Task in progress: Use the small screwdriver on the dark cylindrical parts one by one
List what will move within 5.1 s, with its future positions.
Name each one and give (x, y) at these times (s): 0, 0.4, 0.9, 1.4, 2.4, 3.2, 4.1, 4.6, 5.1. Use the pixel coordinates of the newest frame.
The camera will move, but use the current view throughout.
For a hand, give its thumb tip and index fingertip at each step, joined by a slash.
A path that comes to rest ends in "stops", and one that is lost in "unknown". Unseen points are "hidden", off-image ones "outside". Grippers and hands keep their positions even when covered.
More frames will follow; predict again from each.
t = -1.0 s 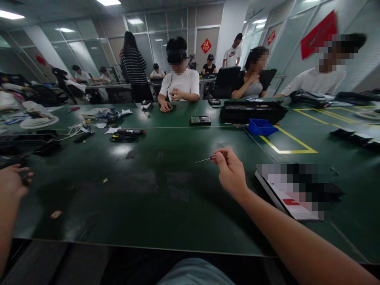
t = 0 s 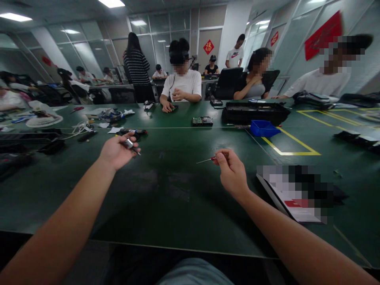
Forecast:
dark cylindrical part with silver rim: (128, 144) (177, 151) (187, 162) (190, 161) stops
left hand: (128, 140)/(132, 134) (178, 149)/(181, 142) (190, 166)/(194, 160) (194, 166)/(196, 156) stops
right hand: (218, 154)/(215, 155) (216, 154)/(213, 156) (213, 156)/(211, 159) (214, 156)/(212, 154) (208, 157)/(218, 169) (213, 158)/(211, 156) (216, 154)/(213, 155) (213, 156)/(211, 156) (209, 157)/(211, 161)

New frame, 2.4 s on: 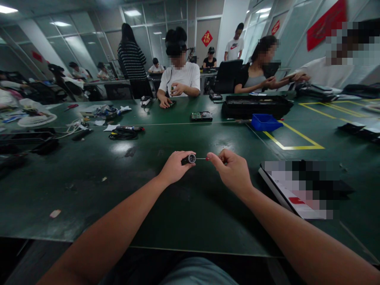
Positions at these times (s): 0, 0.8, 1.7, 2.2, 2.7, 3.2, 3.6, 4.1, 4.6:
right hand: (209, 154)/(219, 166) (214, 155)/(211, 153) (217, 150)/(214, 151) (215, 153)/(211, 153) (210, 154)/(212, 158) (214, 153)/(209, 152) (214, 155)/(211, 149) (214, 152)/(211, 153) (222, 146)/(218, 152)

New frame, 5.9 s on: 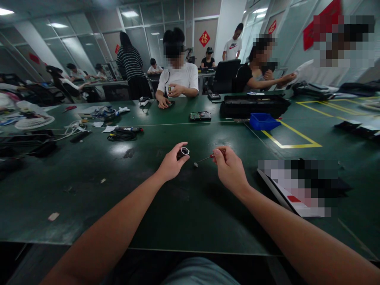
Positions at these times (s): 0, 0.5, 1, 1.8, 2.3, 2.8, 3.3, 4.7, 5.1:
dark cylindrical part with silver rim: (183, 152) (187, 162) (189, 164) (127, 153) (97, 160) (60, 169) (18, 179) (188, 155) (187, 156)
left hand: (188, 157)/(188, 146) (191, 161)/(195, 159) (192, 167)/(192, 163) (129, 144)/(131, 145) unknown
right hand: (215, 150)/(212, 154) (214, 150)/(211, 154) (214, 150)/(211, 155) (213, 150)/(210, 154) (212, 151)/(209, 155) (212, 150)/(209, 156) (212, 151)/(209, 156) (210, 151)/(209, 155) (205, 155)/(206, 159)

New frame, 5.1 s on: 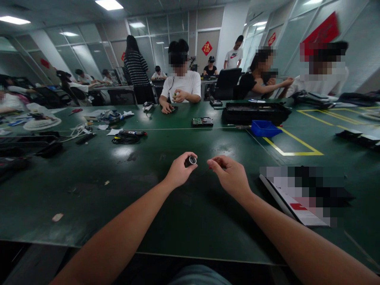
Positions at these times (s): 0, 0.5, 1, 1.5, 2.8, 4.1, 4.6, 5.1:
small red-handled screwdriver: (210, 165) (216, 160) (214, 158) (212, 163) (213, 162) (215, 160) stops
right hand: (208, 160)/(209, 165) (223, 153)/(218, 155) (219, 155)/(216, 155) (212, 159)/(220, 169) (216, 159)/(211, 159) (220, 155)/(217, 157) stops

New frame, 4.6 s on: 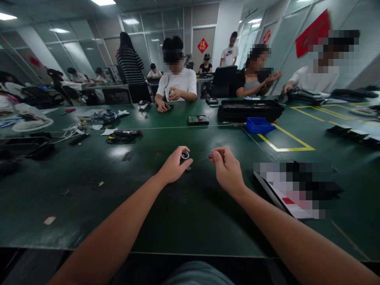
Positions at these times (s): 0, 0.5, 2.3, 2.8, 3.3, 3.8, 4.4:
dark cylindrical part with silver rim: (184, 156) (185, 164) hidden hidden (91, 155) (172, 154) (186, 162)
left hand: (190, 160)/(189, 152) (193, 169)/(194, 159) unknown
right hand: (215, 151)/(212, 154) (214, 152)/(211, 154) (212, 154)/(209, 156) (212, 154)/(208, 156) (212, 154)/(208, 156) (213, 153)/(209, 156) (209, 154)/(209, 161)

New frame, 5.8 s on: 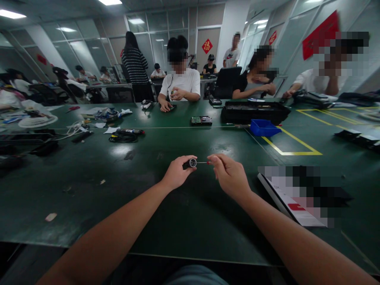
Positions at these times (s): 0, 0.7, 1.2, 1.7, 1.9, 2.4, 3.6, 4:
right hand: (213, 157)/(207, 160) (221, 151)/(215, 154) (221, 152)/(216, 155) (216, 153)/(213, 156) (210, 156)/(217, 169) (213, 158)/(207, 163) (221, 152)/(216, 155) (219, 153)/(215, 155)

